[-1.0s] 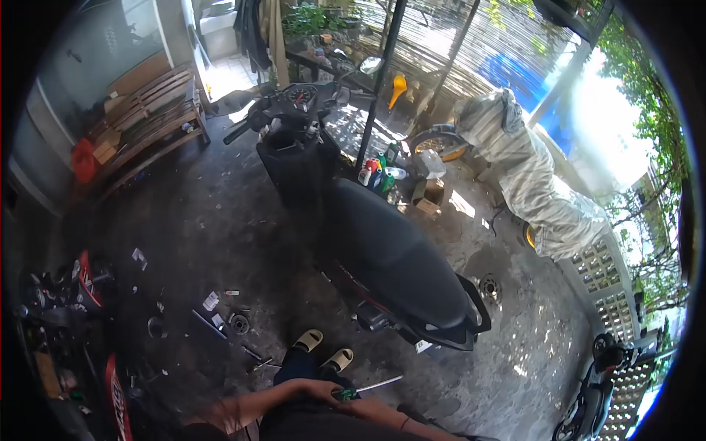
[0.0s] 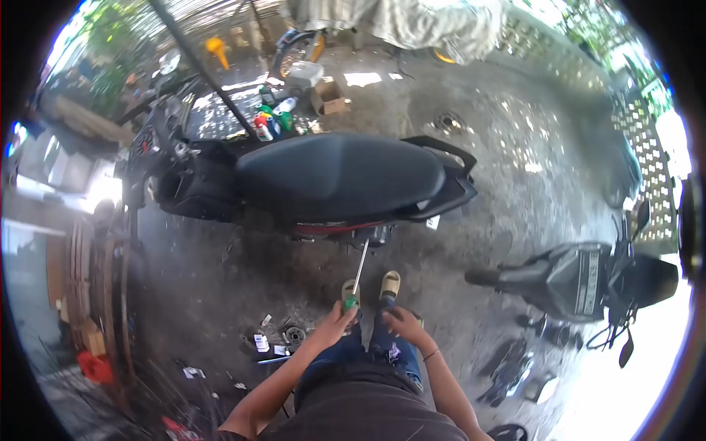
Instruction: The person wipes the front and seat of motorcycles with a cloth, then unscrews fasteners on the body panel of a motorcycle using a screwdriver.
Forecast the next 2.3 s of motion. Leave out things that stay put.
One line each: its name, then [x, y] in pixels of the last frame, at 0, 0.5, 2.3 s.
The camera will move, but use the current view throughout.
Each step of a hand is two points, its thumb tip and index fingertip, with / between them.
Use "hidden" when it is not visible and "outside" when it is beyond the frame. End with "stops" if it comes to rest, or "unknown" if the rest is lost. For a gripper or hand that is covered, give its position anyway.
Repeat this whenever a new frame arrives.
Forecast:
green-handled screwdriver: [356, 281] [430, 300] [460, 332]
left hand: [355, 310]/[352, 311] [418, 334]/[414, 321] [411, 206]/[403, 172]
right hand: [385, 316]/[384, 315] [421, 325]/[421, 317] [443, 348]/[449, 345]

